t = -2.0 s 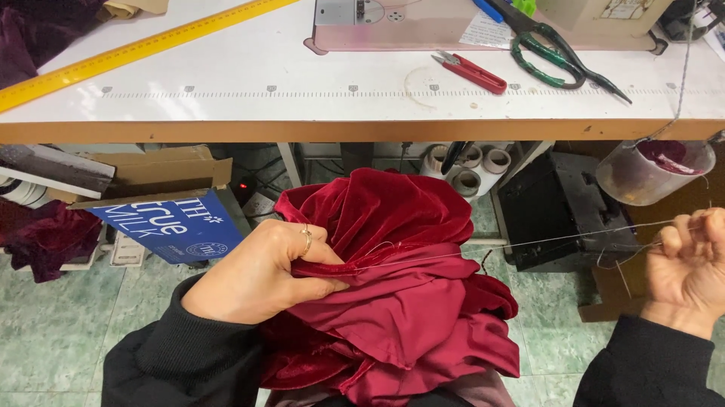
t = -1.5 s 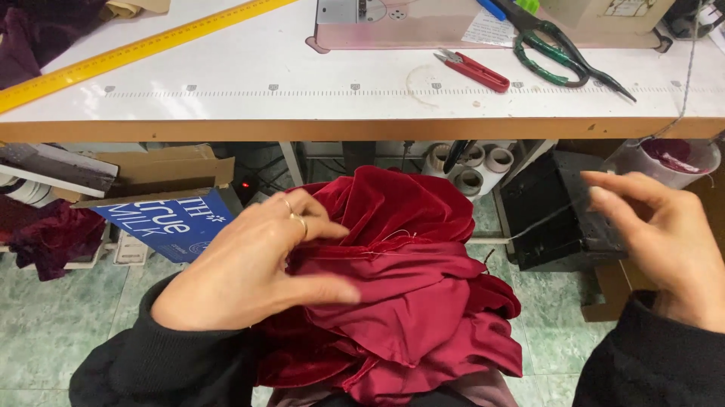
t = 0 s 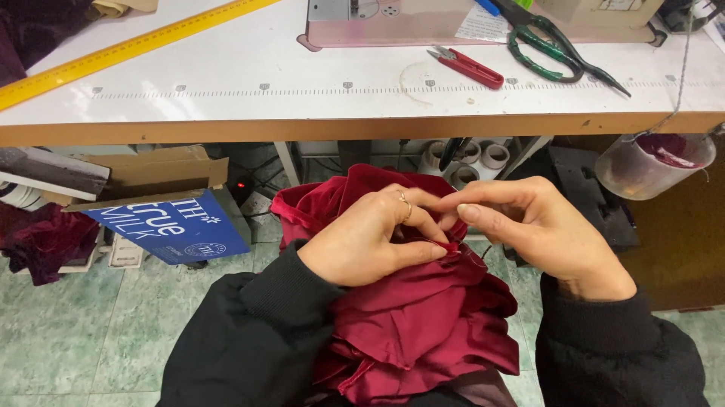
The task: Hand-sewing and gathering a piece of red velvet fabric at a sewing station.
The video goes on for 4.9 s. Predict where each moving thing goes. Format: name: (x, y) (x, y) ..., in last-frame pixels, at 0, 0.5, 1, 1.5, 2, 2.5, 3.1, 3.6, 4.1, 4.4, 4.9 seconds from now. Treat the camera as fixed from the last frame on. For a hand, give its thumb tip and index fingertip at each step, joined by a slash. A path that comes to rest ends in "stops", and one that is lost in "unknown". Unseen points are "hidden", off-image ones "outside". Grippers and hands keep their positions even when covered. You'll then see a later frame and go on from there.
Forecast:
sewing needle with white thread: (458, 217) (449, 217) (442, 216) (535, 201) (483, 211) (450, 213) (453, 228) (488, 224) (491, 222) (488, 221) (477, 224)
left hand: (441, 251)/(447, 247) (432, 241)/(435, 238) (432, 239)/(428, 235) (397, 229)/(400, 232) (400, 234)/(401, 226) (384, 237)/(393, 224) (387, 222)/(395, 212) (384, 232)/(398, 208) (417, 236)/(421, 205) (426, 219)/(435, 208) (427, 226)/(437, 218)
right hand: (457, 213)/(429, 212) (537, 177)/(522, 155) (437, 242)/(435, 249) (527, 229)/(525, 236) (522, 198)/(505, 171) (463, 211)/(458, 220) (461, 232)/(467, 239) (501, 219)/(504, 232) (505, 215)/(504, 226) (503, 211)/(501, 221) (488, 215)/(487, 228)

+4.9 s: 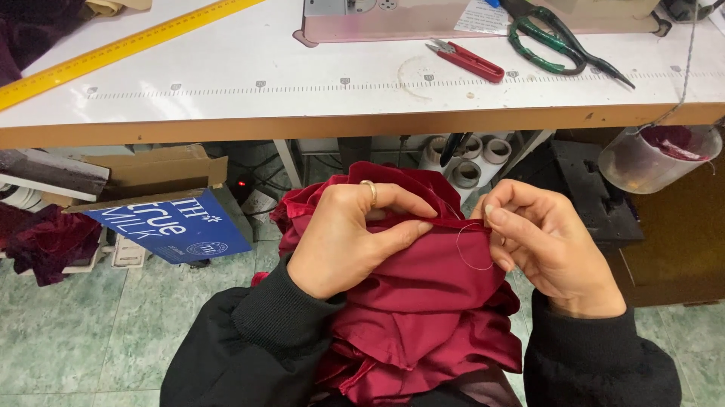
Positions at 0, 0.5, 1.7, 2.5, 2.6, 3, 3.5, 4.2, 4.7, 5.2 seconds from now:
sewing needle with white thread: (478, 222) (481, 228) (471, 240) (457, 241) (461, 240) (468, 245) (458, 248) (481, 215) stops
left hand: (426, 224)/(437, 216) (423, 239)/(430, 239) (442, 238)/(452, 226) (444, 247)/(446, 244) (438, 242)/(439, 242) (435, 243)/(439, 245) (441, 249)/(440, 238) (387, 212)/(401, 196) (411, 221)/(417, 198) (408, 212)/(410, 209)
right hand: (489, 212)/(488, 225) (489, 229)/(494, 240) (486, 240)/(494, 258) (467, 245)/(466, 250) (475, 246)/(469, 250) (485, 244)/(475, 254) (469, 248)/(479, 259) (491, 221)/(498, 222) (487, 220)/(495, 222) (485, 219)/(494, 225)

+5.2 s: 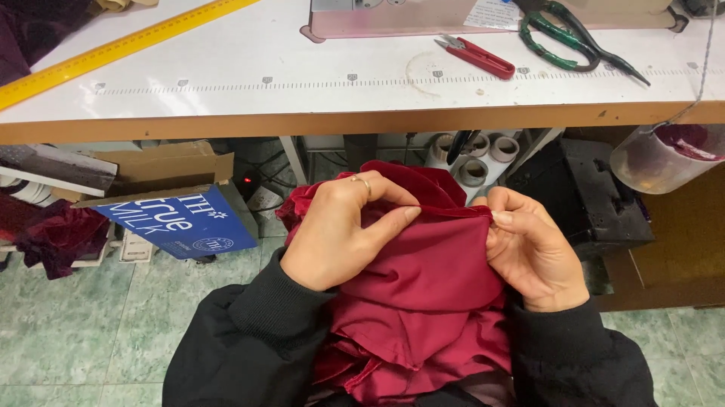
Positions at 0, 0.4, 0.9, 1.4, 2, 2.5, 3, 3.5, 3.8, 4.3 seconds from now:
red velvet garment: (402, 278) (400, 279) (401, 279) (401, 280) (405, 283) (408, 284) (408, 284) (409, 285) (427, 297) (410, 287)
sewing needle with white thread: (487, 214) (480, 213) (481, 215) (482, 230) (477, 237) (474, 238) (473, 242) (485, 244) (467, 253) (476, 243)
left hand: (415, 210)/(417, 207) (410, 206)/(414, 211) (407, 214)/(416, 207) (402, 230)/(420, 226) (417, 234)/(402, 237) (414, 224)/(404, 232) (435, 241)/(444, 224) (442, 238)/(433, 243) (456, 252)/(452, 252) (439, 245)/(436, 248)
right hand: (493, 217)/(503, 224) (487, 217)/(497, 227) (488, 218)/(498, 227) (498, 235)/(510, 240) (499, 241)/(508, 249) (499, 245)/(506, 255) (499, 247)/(510, 256) (496, 245)/(509, 260) (473, 252)/(493, 265) (488, 243)/(503, 253)

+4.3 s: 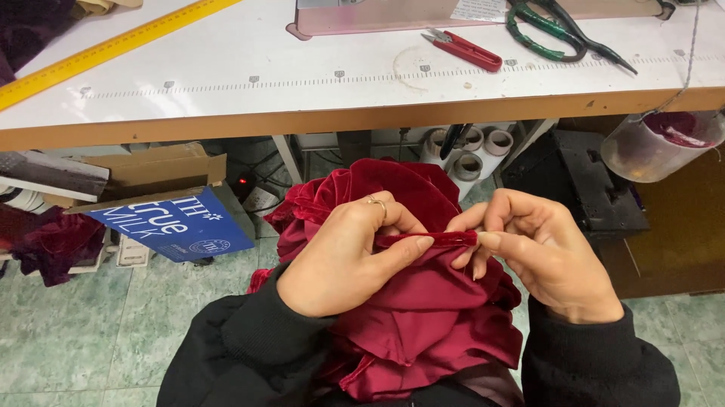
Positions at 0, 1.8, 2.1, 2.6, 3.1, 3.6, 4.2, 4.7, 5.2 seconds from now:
red velvet garment: (400, 283) (393, 280) (385, 279) (388, 279) (389, 279) (388, 277) (389, 279) stops
sewing needle with white thread: (464, 237) (427, 224) (421, 203) (632, 159) (696, 158) (648, 217) (568, 215) (477, 212) (478, 205)
left hand: (427, 241)/(425, 243) (388, 221)/(394, 223) (389, 223)/(391, 226) (369, 223)/(376, 223) (370, 226)/(377, 226) (370, 223)/(371, 233) (403, 234)/(398, 239) (404, 223)/(396, 229) (434, 234)/(421, 227)
right hand: (477, 237)/(492, 246) (606, 176)/(602, 172) (404, 237)/(405, 229) (645, 160)/(657, 164) (703, 158)/(715, 170) (662, 272)/(688, 243) (434, 217)/(409, 188) (475, 221)/(465, 226) (483, 228)/(482, 235)

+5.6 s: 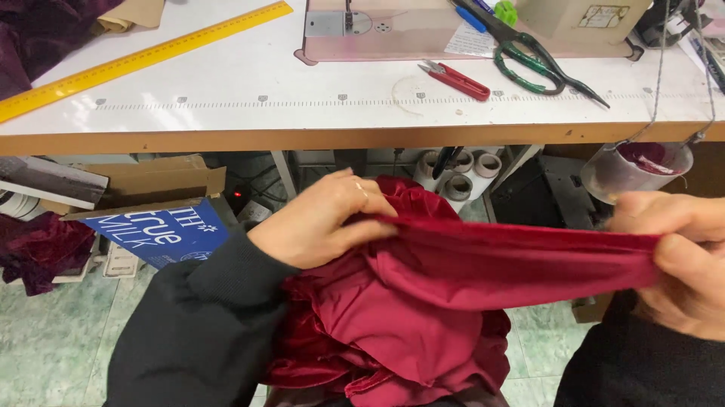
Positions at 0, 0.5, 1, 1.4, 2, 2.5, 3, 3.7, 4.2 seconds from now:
red velvet garment: (413, 285) (372, 308) (376, 298) stops
left hand: (393, 234)/(398, 224) (298, 237)/(308, 243) (356, 228)/(379, 218) (384, 223)/(394, 220) (385, 236)/(398, 229) (379, 238)/(401, 236) (395, 240)/(398, 233) (387, 240)/(400, 235) (375, 250)/(397, 249)
right hand: (662, 246)/(622, 252) (473, 242)/(469, 258) (445, 249)/(433, 221) (444, 239)/(434, 224) (444, 240)/(433, 237) (446, 242)/(438, 243) (445, 244)/(437, 247) (448, 241)/(445, 246) (454, 249)/(452, 250)

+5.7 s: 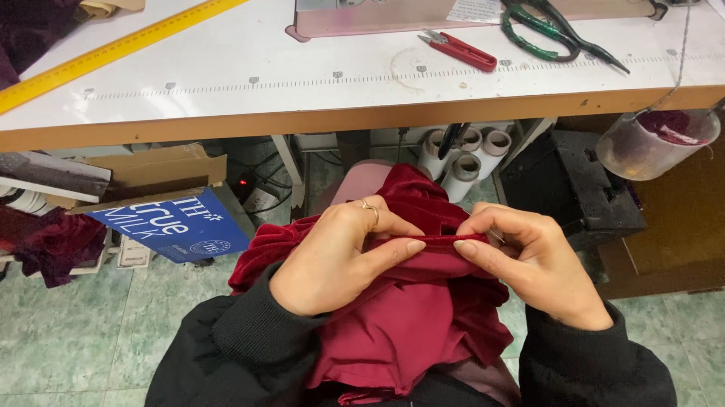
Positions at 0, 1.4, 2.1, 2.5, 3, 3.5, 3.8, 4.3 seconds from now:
sewing needle with white thread: hidden (463, 218) (442, 242) (444, 240) (441, 243) (447, 242) (436, 246) (440, 246)
left hand: (419, 244)/(428, 234) (420, 247)/(420, 240) (417, 246)/(419, 241) (418, 246)/(419, 241) (420, 250)/(422, 245) (415, 247)/(424, 244) (416, 249)/(424, 246) (415, 248)/(409, 252)
right hand: (458, 245)/(460, 251) (481, 219)/(466, 206) (450, 235)/(464, 249) (453, 233)/(464, 249) (447, 243)/(451, 252) (458, 240)/(455, 247) (439, 248)/(442, 251) (447, 246)/(456, 251)

